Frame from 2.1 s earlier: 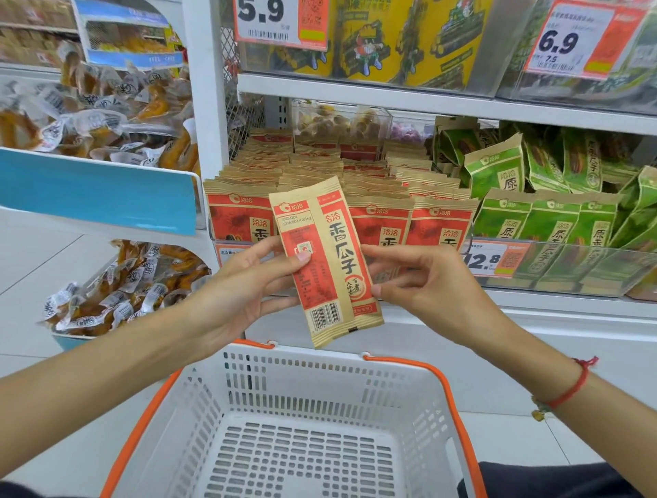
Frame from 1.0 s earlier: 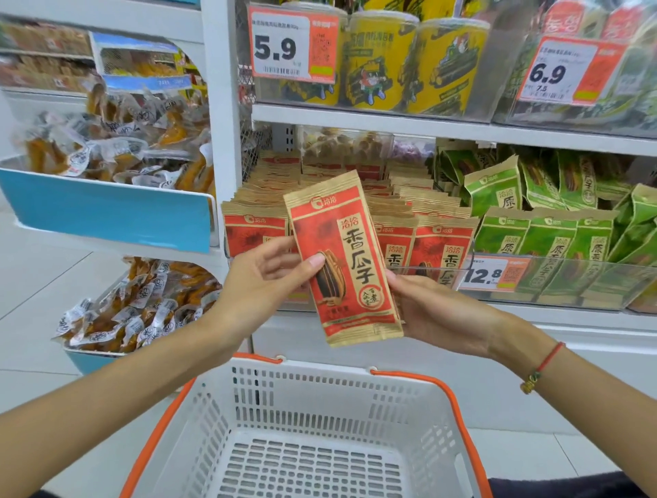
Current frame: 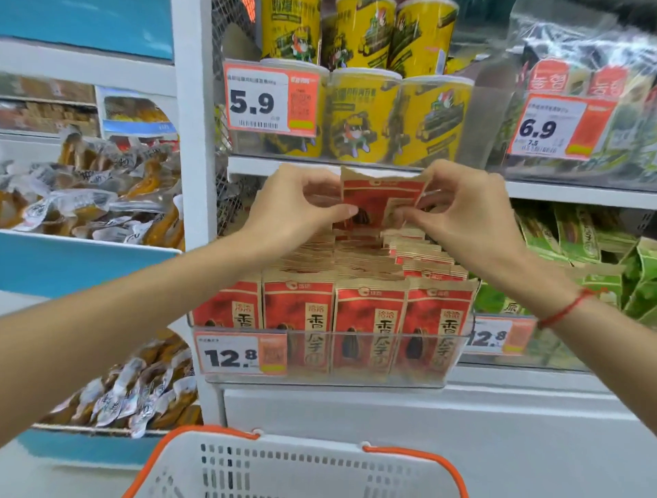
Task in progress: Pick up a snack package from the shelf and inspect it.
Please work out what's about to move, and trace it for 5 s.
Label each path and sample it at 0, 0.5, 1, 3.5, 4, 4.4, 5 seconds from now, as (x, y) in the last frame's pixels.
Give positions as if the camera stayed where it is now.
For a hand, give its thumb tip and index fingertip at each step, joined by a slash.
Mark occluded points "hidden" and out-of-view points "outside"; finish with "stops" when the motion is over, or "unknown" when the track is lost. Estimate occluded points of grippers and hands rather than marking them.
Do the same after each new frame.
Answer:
red and tan sunflower seed packet: (378, 203) (369, 217) (363, 217) (343, 229) (348, 231) (350, 228) (362, 224)
left hand: (363, 211)/(362, 195) (347, 226)/(349, 209) (346, 217)/(345, 210) (334, 206)/(339, 199) (340, 215)/(334, 208) (343, 211)/(338, 211) (343, 213)/(346, 206)
right hand: (394, 213)/(408, 199) (378, 221)/(382, 215) (370, 218)/(365, 217) (347, 234)/(351, 233) (363, 231)/(362, 236) (360, 238)/(361, 239) (365, 241)/(380, 202)

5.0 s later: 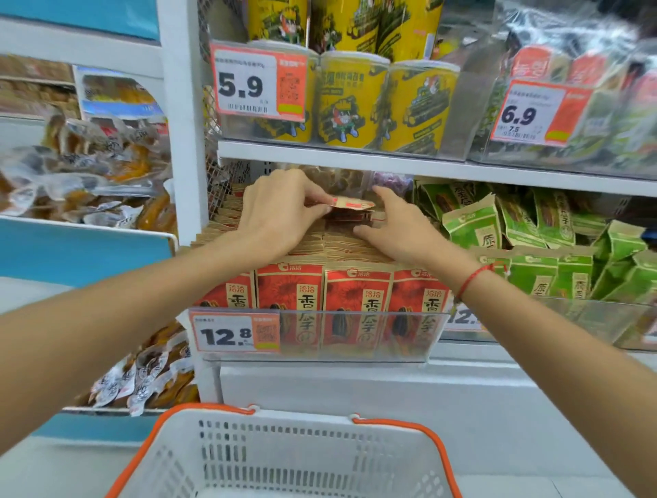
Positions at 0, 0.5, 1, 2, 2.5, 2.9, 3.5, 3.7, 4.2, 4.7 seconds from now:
red and tan sunflower seed packet: (351, 208) (345, 243) (361, 220) (333, 321) (333, 323) (317, 293) (308, 291) (308, 288) (312, 298) (320, 324)
left hand: (333, 198)/(335, 191) (307, 257)/(306, 203) (311, 240)/(317, 206) (308, 312)/(321, 309) (311, 328)/(315, 311) (291, 305)/(303, 288) (295, 302)/(316, 286) (294, 288)/(302, 267) (298, 288)/(318, 275) (294, 296)/(324, 289)
right hand: (353, 225)/(369, 188) (361, 262)/(350, 222) (371, 227)/(371, 197) (363, 267)/(337, 300) (347, 283)/(353, 281) (351, 313)/(339, 272) (329, 302)/(305, 281) (324, 297)/(303, 261) (312, 332)/(342, 267) (356, 284)/(352, 307)

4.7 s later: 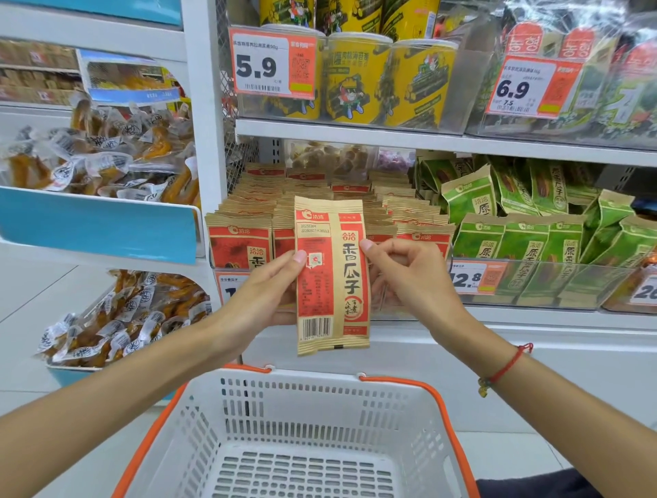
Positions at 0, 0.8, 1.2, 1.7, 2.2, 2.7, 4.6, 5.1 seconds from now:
red and tan sunflower seed packet: (332, 275) (351, 202) (358, 188) (352, 174) (358, 167) (350, 177) hidden hidden
left hand: (309, 251)/(334, 245) (329, 234)/(311, 189) (334, 186)/(335, 158) (339, 179)/(343, 169) (342, 172)/(340, 158) (344, 172)/(337, 175) unknown
right hand: (362, 242)/(358, 262) (359, 232)/(345, 202) (372, 196)/(354, 162) (376, 175)/(352, 158) (371, 168)/(357, 159) (362, 184)/(359, 178) unknown

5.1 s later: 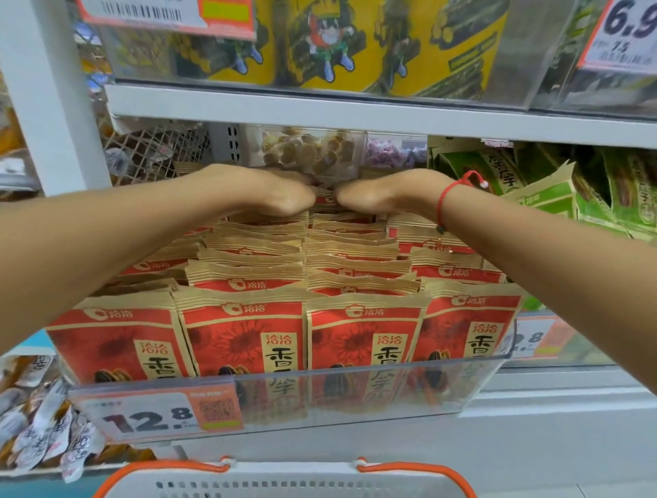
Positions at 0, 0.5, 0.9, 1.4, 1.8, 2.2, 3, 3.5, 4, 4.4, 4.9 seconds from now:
red and tan sunflower seed packet: (460, 341) (460, 341) (460, 341) (460, 341) (451, 341) (449, 339) (526, 233) (342, 414) (323, 435) (309, 405) (297, 400)

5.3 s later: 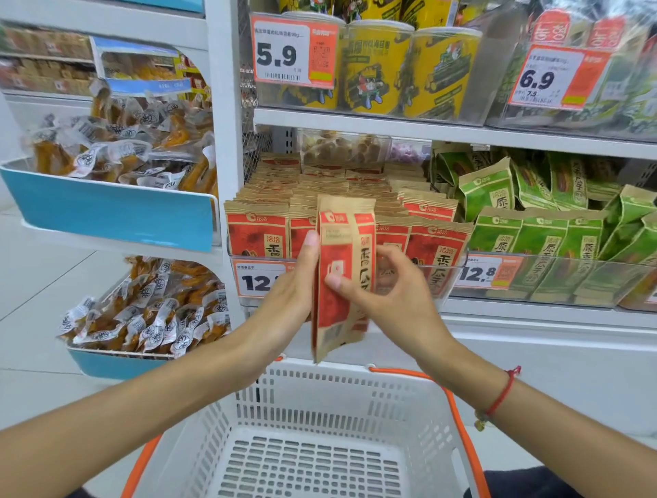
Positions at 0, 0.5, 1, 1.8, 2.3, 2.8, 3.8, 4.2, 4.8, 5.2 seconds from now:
red and tan sunflower seed packet: (343, 275) (330, 269) (330, 267) (441, 219) (469, 187) (461, 200) (450, 260) (444, 251) stops
red and tan sunflower seed packet: hidden hidden hidden hidden hidden hidden hidden hidden (441, 198) (446, 137)
left hand: (321, 233)/(367, 256) (315, 264)/(331, 240) (323, 260)/(338, 239) (403, 232)/(386, 183) (446, 195)/(432, 169) (437, 206)/(427, 169) (445, 219)/(440, 217) (437, 189)/(435, 184) (432, 189)/(422, 180) (443, 116)/(435, 105)
right hand: (326, 278)/(353, 246) (372, 253)/(357, 256) (354, 278)/(352, 255) (441, 225)/(431, 215) (473, 199)/(463, 179) (461, 211)/(468, 189) (452, 231)/(449, 227) (462, 188)/(462, 196) (460, 171)/(464, 173) (463, 122)/(479, 98)

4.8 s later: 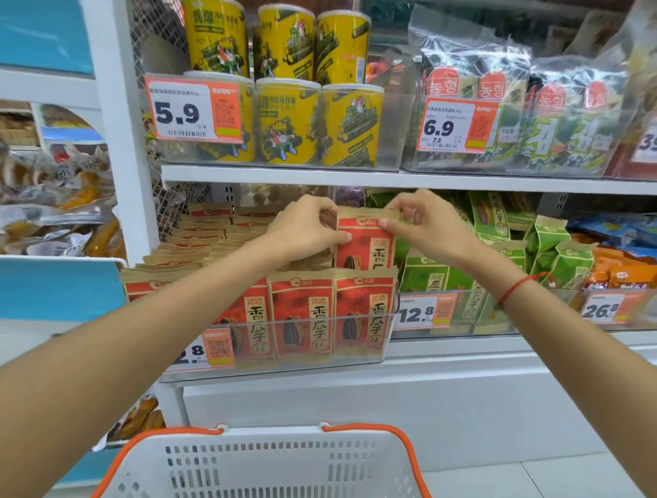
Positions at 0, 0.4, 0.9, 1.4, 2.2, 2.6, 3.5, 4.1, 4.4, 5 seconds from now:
red and tan sunflower seed packet: (364, 244) (354, 187) (300, 255) (265, 353) (282, 391) (271, 398) (251, 451) (255, 434) (277, 388) (274, 430)
left hand: (355, 235)/(345, 226) (344, 169)/(339, 158) (270, 225)/(279, 208) (241, 349)/(254, 329) (261, 386)/(276, 358) (261, 377)/(274, 355) (254, 366)/(269, 359) (246, 351)/(260, 345) (262, 376)/(274, 373) (262, 403)/(287, 393)
right hand: (378, 217)/(382, 219) (366, 174)/(382, 149) (318, 231)/(322, 221) (268, 403)/(281, 314) (303, 330)/(299, 379) (295, 347)/(297, 342) (297, 387)/(284, 377) (276, 366)/(270, 368) (277, 363)/(277, 361) (250, 487)/(272, 382)

